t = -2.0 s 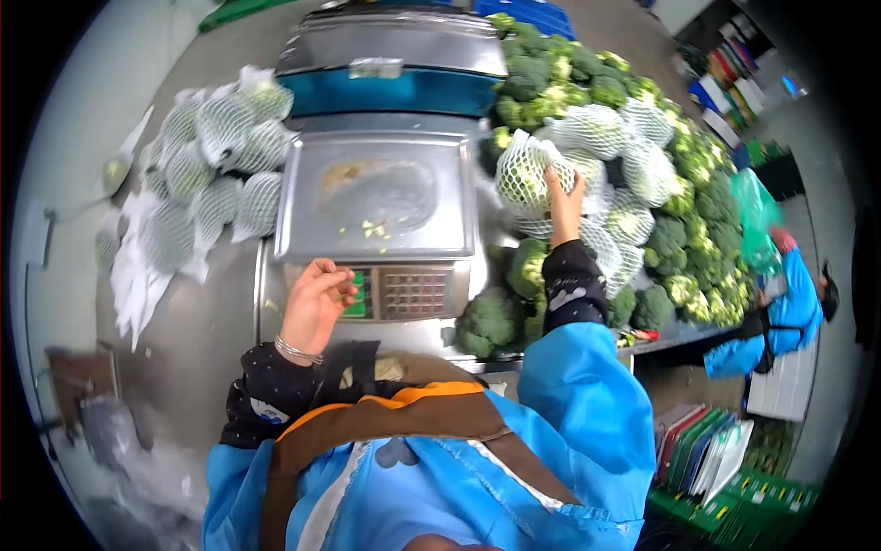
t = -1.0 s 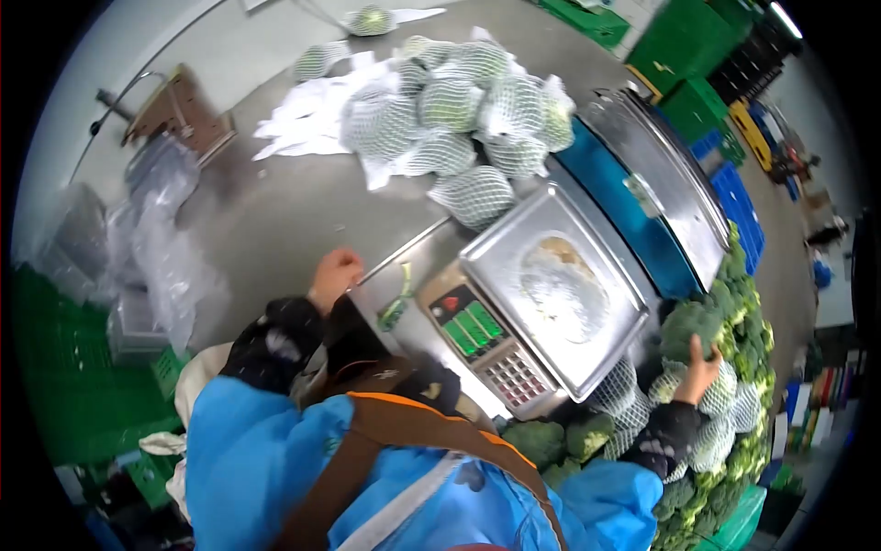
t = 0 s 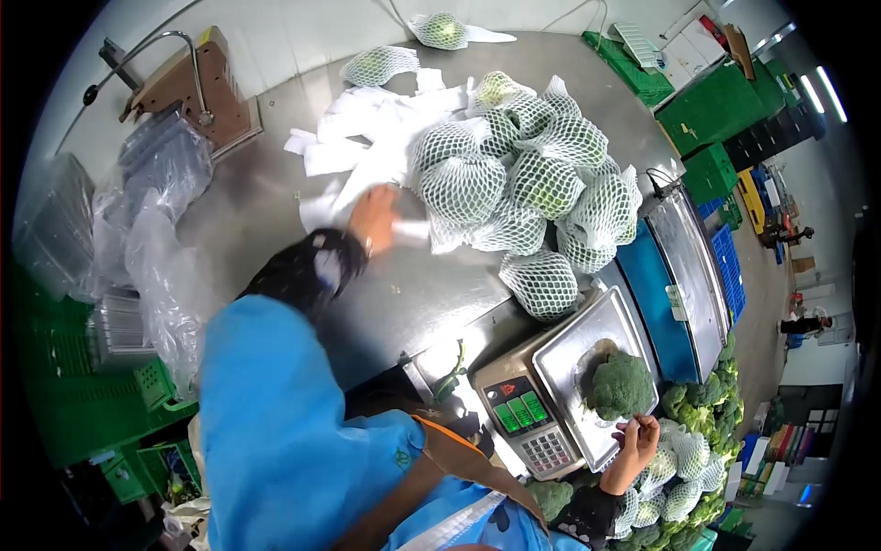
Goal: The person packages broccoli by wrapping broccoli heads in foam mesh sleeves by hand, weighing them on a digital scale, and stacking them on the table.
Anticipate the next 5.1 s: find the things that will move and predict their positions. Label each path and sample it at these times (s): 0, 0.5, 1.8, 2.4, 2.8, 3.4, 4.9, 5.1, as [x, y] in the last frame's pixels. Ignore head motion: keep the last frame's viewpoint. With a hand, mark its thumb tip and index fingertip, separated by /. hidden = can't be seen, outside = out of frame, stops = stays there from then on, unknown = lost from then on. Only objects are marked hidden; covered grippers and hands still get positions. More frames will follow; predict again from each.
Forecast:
broccoli head: [619, 384] [619, 384] [619, 384] [619, 384] [619, 384] [579, 412] [545, 465] [611, 472]
white foam mesh sleeve: [385, 179] [483, 336] [558, 476] [590, 497] [607, 397] [557, 415] [534, 455] [607, 468]
white foam mesh sleeve: [330, 209] [353, 263] stops
left hand: [391, 219]/[393, 214] [477, 327]/[463, 311] [593, 444]/[591, 439] [605, 460]/[613, 454] [589, 366]/[582, 370] [573, 380]/[567, 380] [589, 456]/[594, 463] [627, 450]/[628, 461]
right hand: [633, 420]/[639, 416] [485, 310]/[491, 276] [633, 447]/[633, 439] [638, 508]/[637, 478] [653, 413]/[677, 398] [588, 448]/[588, 441] [601, 498]/[594, 476] [639, 525]/[649, 492]

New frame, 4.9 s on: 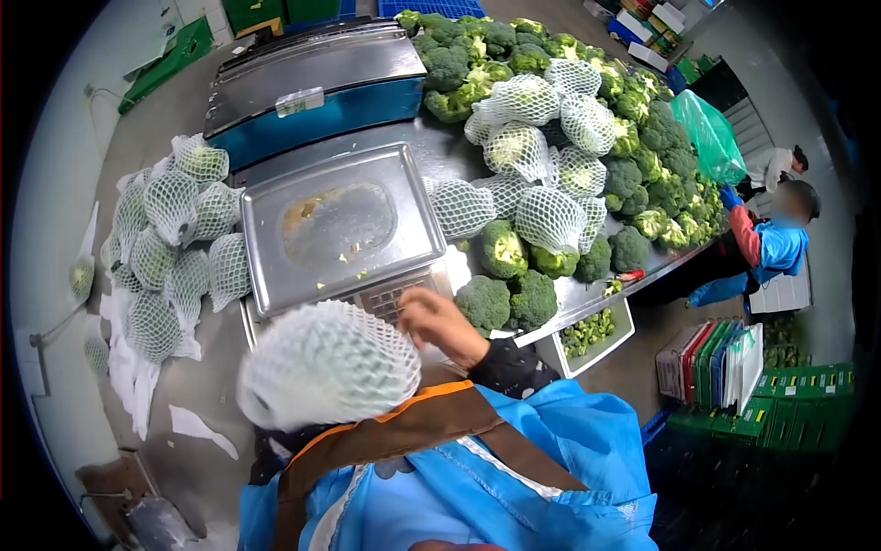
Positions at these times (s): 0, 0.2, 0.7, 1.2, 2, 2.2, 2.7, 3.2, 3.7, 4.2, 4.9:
broccoli head: [335, 362] [382, 276] [456, 142] [448, 150] stops
white foam mesh sleeve: [330, 364] [381, 276] [455, 143] [448, 150] stops
white foam mesh sleeve: [201, 428] [201, 428] [201, 428] [201, 428] [199, 420] [185, 382] [309, 322] [340, 352] [362, 299] [356, 297] [366, 337]
broccoli head: hidden hidden hidden [469, 75] [309, 216] [317, 228] [317, 228] [317, 228] [317, 228] [343, 301] [363, 337]
left hand: [300, 332]/[337, 311] [322, 269]/[366, 254] [376, 282]/[387, 279] [286, 412]/[289, 409] [191, 412]/[181, 417] [183, 386]/[166, 369] [268, 281]/[249, 243] [237, 264]/[263, 260] [294, 309]/[287, 293] [284, 285]/[282, 280] [306, 325]/[340, 306]
right hand: [423, 296]/[404, 286] [483, 260]/[460, 212] [469, 122]/[486, 106] [487, 85]/[486, 59] [309, 255]/[298, 248] [294, 294]/[266, 279] [284, 258]/[276, 234] [381, 278]/[319, 258] [413, 265]/[412, 245] [397, 263]/[388, 261] [397, 323]/[382, 310]

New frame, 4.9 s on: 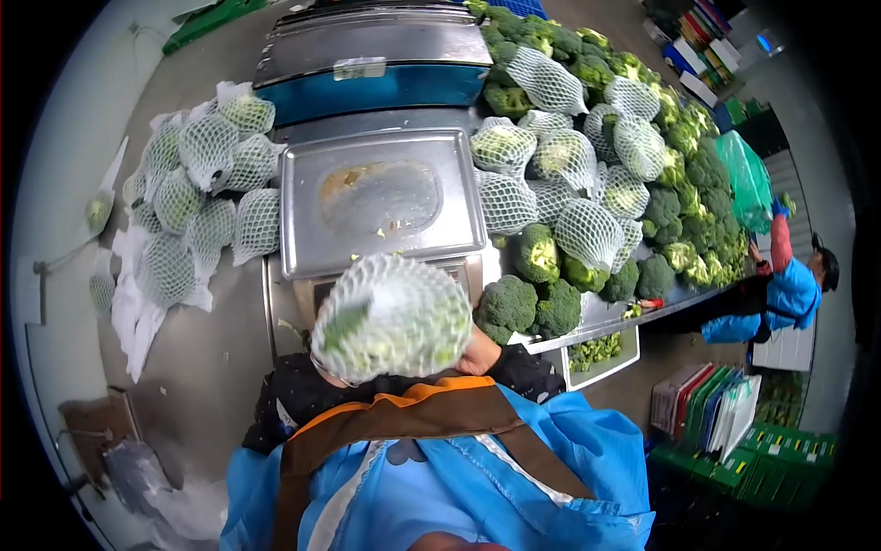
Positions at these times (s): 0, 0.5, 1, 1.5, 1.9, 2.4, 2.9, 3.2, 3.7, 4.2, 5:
white foam mesh sleeve: [392, 318] [328, 269] [208, 314] stops
broccoli head: [392, 318] [324, 268] [208, 314] stops
broccoli head: hidden hidden hidden [658, 198] [670, 199] [672, 159] [515, 149] [380, 189] [376, 222] stops
white foam mesh sleeve: hidden hidden hidden [141, 338] [161, 364] [233, 374] [292, 332] [296, 342] [367, 335] [370, 313] [413, 310]
left hand: [338, 297]/[376, 283] [264, 330]/[273, 313] [173, 309]/[174, 305] [162, 322]/[146, 318] [136, 344]/[116, 341] [190, 355]/[169, 340] [254, 306]/[234, 298] [272, 325]/[252, 314] [365, 317]/[362, 296] [380, 287]/[376, 268] [352, 295]/[363, 286]
right hand: [432, 310]/[418, 294] [348, 248]/[326, 245] [291, 364]/[281, 352] [431, 273]/[427, 256] [669, 187]/[679, 194] [656, 175]/[680, 165] [522, 187]/[541, 156] [425, 218]/[407, 209] [420, 288]/[417, 264] [384, 269]/[391, 254] [457, 303]/[457, 276]

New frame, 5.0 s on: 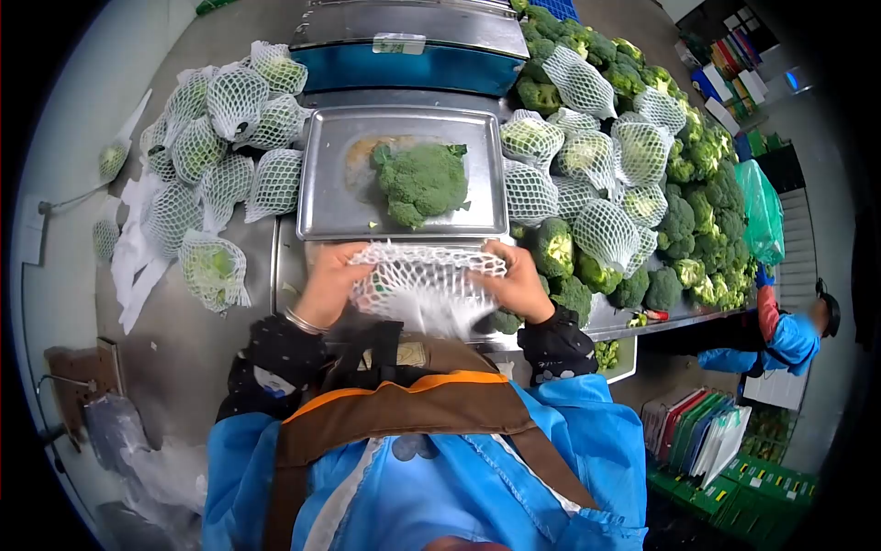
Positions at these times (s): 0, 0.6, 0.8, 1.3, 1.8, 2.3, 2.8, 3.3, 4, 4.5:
broccoli head: [421, 180] [415, 302] [417, 339] [551, 217] [571, 170] stops
white foam mesh sleeve: [427, 285] [400, 307] [413, 336] [545, 216] [571, 170] stops
broccoli head: hidden hidden hidden hidden [692, 195] [690, 208] [408, 161] stops
white foam mesh sleeve: hidden hidden hidden hidden hidden [139, 276] [129, 297] [142, 292] [335, 272] [439, 270]
left hand: [369, 258]/[381, 251] [360, 247]/[378, 239] [380, 298]/[386, 278] [514, 207]/[542, 215] [373, 235]/[378, 229] [292, 286]/[293, 284] [168, 288]/[162, 277] [149, 288]/[142, 284] [339, 248]/[344, 214] [362, 241]/[388, 241]
right hand: [475, 280]/[478, 253] [474, 278]/[457, 282] [495, 259]/[480, 268] [596, 210]/[571, 190] [676, 192]/[699, 181] [685, 193]/[697, 178] [432, 188]/[433, 121] [506, 167]/[515, 146] [367, 217]/[367, 196] [487, 229]/[434, 206]

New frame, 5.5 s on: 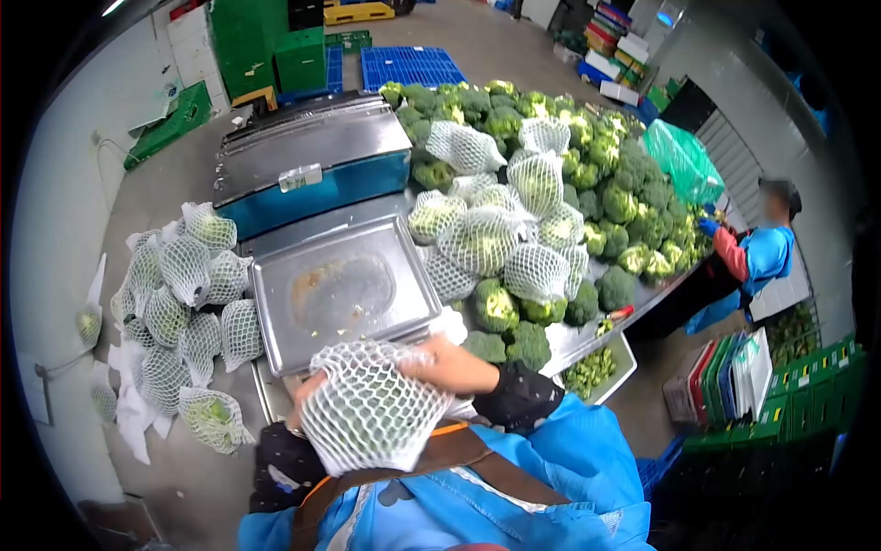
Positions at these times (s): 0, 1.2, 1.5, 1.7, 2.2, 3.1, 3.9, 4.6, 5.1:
broccoli head: [372, 406] [513, 135] stops
white foam mesh sleeve: [372, 406] [513, 135] stops
broccoli head: hidden hidden hidden [449, 98] [397, 143] [338, 283] stops
white foam mesh sleeve: hidden hidden hidden hidden hidden [168, 442] [238, 432] [328, 414] [335, 394]
left hand: [337, 379]/[345, 361] [324, 386]/[324, 383] [315, 455]/[319, 454] [321, 485]/[325, 486] [226, 484]/[224, 481] [163, 457]/[158, 455] [234, 469]/[237, 460] [326, 373]/[317, 341] [270, 315]/[291, 317]
right hand: [404, 368]/[399, 370] [501, 95]/[495, 77] [449, 92]/[431, 79] [448, 101]/[441, 95] [414, 143]/[425, 126] [406, 298]/[401, 271] [383, 317]/[392, 250] [345, 366]/[343, 353] [377, 353]/[342, 345]

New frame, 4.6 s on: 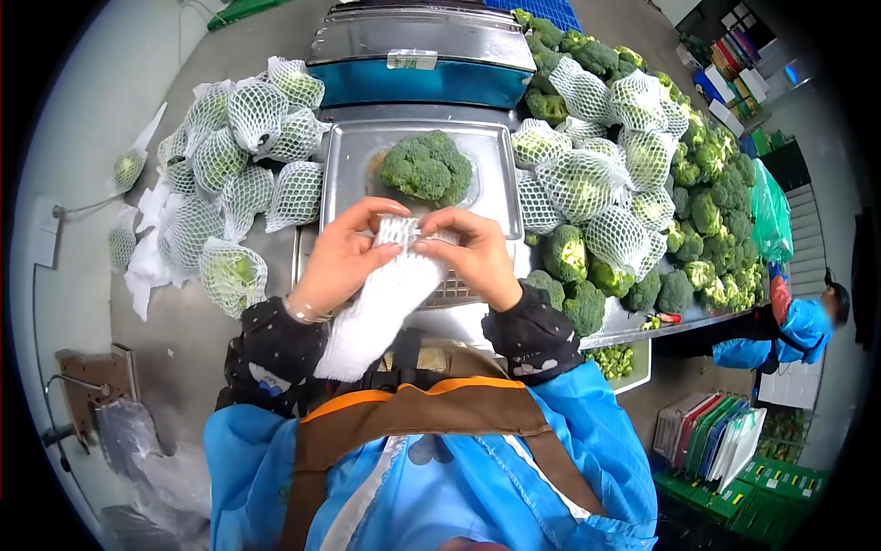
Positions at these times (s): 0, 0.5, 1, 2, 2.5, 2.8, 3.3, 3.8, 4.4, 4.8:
broccoli head: [427, 168] [427, 168] [427, 168] [389, 340] [435, 257] [319, 236] [226, 215] [241, 218] hidden hidden
white foam mesh sleeve: [381, 299] [401, 277] [406, 275] [413, 311] [433, 255] [312, 237] [220, 216] [238, 217] hidden hidden
white foam mesh sleeve: hidden hidden hidden hidden hidden hidden [132, 280] [158, 270] [276, 254] [388, 271]
left hand: [399, 250]/[402, 211] [357, 164]/[382, 174] [342, 254]/[366, 229] [374, 261]/[414, 267] [380, 227]/[401, 230] [269, 278]/[272, 270] [150, 285]/[137, 274] [133, 265]/[126, 260] [259, 228]/[247, 199] [371, 262]/[367, 235]
right hand: [421, 250]/[423, 235] [471, 245]/[426, 226] [472, 254]/[464, 233] [507, 217]/[478, 228] [487, 228]/[448, 214] [356, 196]/[325, 205] [253, 206]/[219, 186] [271, 242]/[256, 207] [671, 181]/[687, 185] [726, 178]/[756, 189]

